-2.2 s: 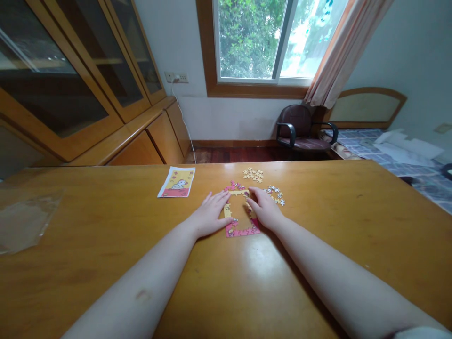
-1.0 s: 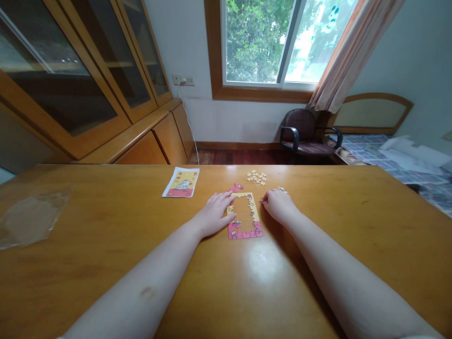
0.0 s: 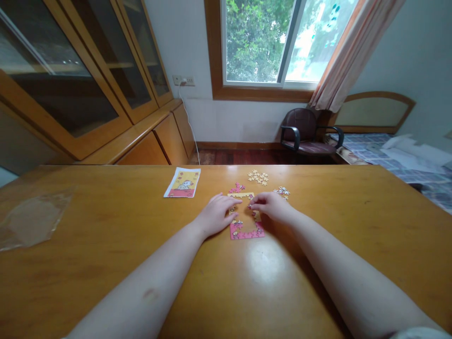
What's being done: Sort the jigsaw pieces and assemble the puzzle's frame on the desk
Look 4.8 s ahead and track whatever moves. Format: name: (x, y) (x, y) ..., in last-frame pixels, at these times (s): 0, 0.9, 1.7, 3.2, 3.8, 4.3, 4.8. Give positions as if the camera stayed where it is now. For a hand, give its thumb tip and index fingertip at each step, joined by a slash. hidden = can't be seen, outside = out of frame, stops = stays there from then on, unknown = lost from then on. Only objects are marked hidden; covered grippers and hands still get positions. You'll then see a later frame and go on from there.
white and pink jigsaw piece: (250, 204) (240, 211) (244, 220) stops
left hand: (237, 214)/(242, 204) (237, 212)/(238, 212) (237, 216)/(239, 216) (238, 221)/(239, 223) (239, 221)/(240, 222) stops
right hand: (251, 207)/(251, 207) (242, 213)/(243, 212) (248, 223)/(244, 225) (246, 228)/(245, 230) (246, 213)/(244, 212) (245, 202)/(245, 183) (251, 191)/(250, 184)

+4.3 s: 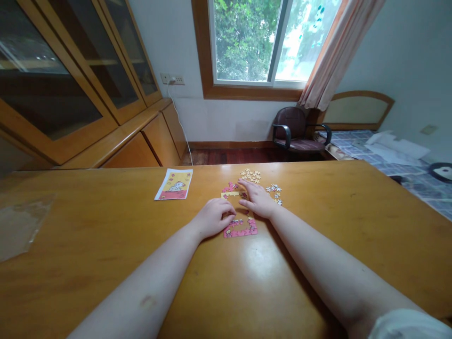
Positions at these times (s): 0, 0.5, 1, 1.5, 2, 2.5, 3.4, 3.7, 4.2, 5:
pink patterned jigsaw piece: (236, 187) (243, 188) (253, 191) (255, 194) (258, 203) (247, 216) (241, 222) stops
left hand: (234, 216)/(236, 218) (234, 216)/(235, 218) (232, 214)/(233, 217) (232, 215)/(234, 217) (232, 215)/(233, 217) (234, 217)/(237, 218) (240, 219)/(239, 224) (239, 222)/(241, 221) (238, 225)/(242, 226) (239, 227)/(243, 227)
right hand: (239, 202)/(238, 182) (244, 190)/(243, 183) (260, 194)/(251, 192) (262, 193)/(254, 194) (263, 210)/(257, 206) (250, 218)/(250, 215) (248, 227)/(244, 228) (251, 223)/(247, 224) (249, 225)/(244, 227) (252, 223)/(247, 224)

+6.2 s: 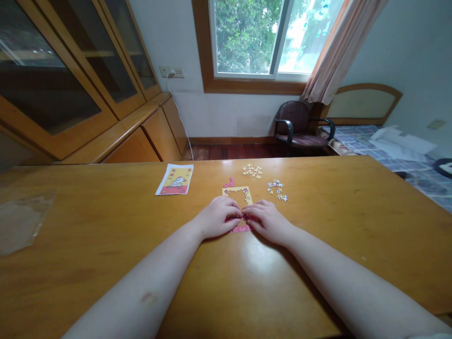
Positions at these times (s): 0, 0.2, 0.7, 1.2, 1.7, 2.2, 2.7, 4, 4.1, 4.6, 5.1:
right hand: (249, 220)/(241, 215) (248, 221)/(242, 216) (248, 220)/(244, 216) (250, 218)/(244, 215) (250, 218)/(245, 216) (250, 218)/(245, 216) (250, 219)/(246, 220) (255, 213)/(253, 214) (253, 214)/(251, 214) (250, 218)/(247, 217) (251, 220)/(247, 220)

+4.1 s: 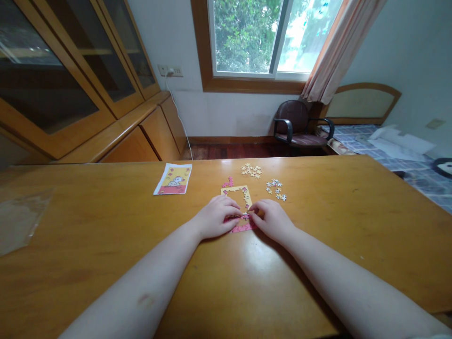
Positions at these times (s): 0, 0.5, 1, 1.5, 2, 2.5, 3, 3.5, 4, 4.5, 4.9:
pink jigsaw piece: (226, 185) (226, 185) (226, 185) (226, 185) (226, 185) (226, 185) (226, 185) (226, 185) (224, 184) (235, 206) (234, 224)
left hand: (239, 222)/(245, 219) (239, 222)/(243, 219) (240, 222)/(243, 220) (238, 227)/(247, 218) (239, 228)/(246, 219) (237, 216)/(242, 212) (225, 201)/(228, 200) (221, 198)/(224, 198) (221, 198)/(223, 198) (224, 198)/(226, 195) (225, 200)/(228, 199)
right hand: (252, 214)/(250, 214) (249, 217)/(246, 216) (250, 219)/(246, 220) (253, 210)/(255, 220) (251, 213)/(252, 222) (250, 215)/(252, 224) (251, 206)/(248, 204) (227, 182)/(225, 179) (223, 186)/(226, 183) (238, 205)/(236, 206) (238, 223)/(235, 224)

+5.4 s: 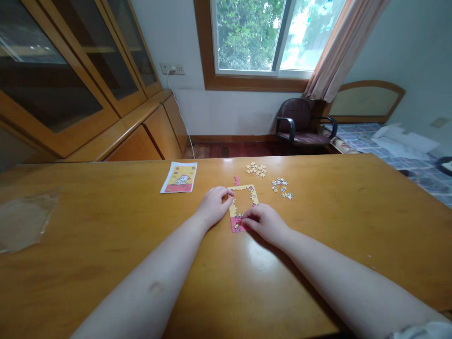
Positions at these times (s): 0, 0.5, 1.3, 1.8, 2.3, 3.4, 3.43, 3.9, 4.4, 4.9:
pink jigsaw piece: (237, 182) (237, 182) (237, 182) (237, 182) (237, 182) (249, 180) (250, 181) (266, 215) (267, 216) (270, 224)
left hand: (232, 198)/(234, 198) (232, 198)/(234, 198) (240, 215)/(244, 202) (241, 220)/(246, 203) (236, 210)/(240, 197) (232, 206)/(237, 196) stops
right hand: (244, 220)/(242, 223) (243, 222)/(241, 224) (245, 223)/(248, 230) (246, 220)/(250, 228) (260, 192)/(259, 195) (250, 177)/(250, 182) (252, 176)/(252, 182) (267, 211)/(271, 214) (269, 219)/(268, 217) (270, 225)/(272, 224)

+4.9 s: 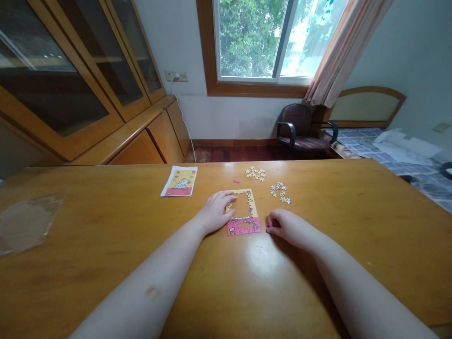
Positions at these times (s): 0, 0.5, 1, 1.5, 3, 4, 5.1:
pink jigsaw piece: (268, 229) (267, 231) (268, 230) (269, 234) (247, 222) (243, 226) (245, 227)
left hand: (232, 210)/(237, 201) (232, 210)/(238, 201) (233, 210)/(239, 202) (233, 210)/(239, 202) (243, 214)/(244, 212) (239, 215)/(239, 217) (237, 218)/(241, 225)
right hand: (269, 230)/(270, 229) (269, 235)/(270, 232) (270, 233)/(267, 227) (271, 240)/(272, 233) (251, 224)/(247, 224) (245, 228)/(241, 230) (253, 228)/(246, 229)

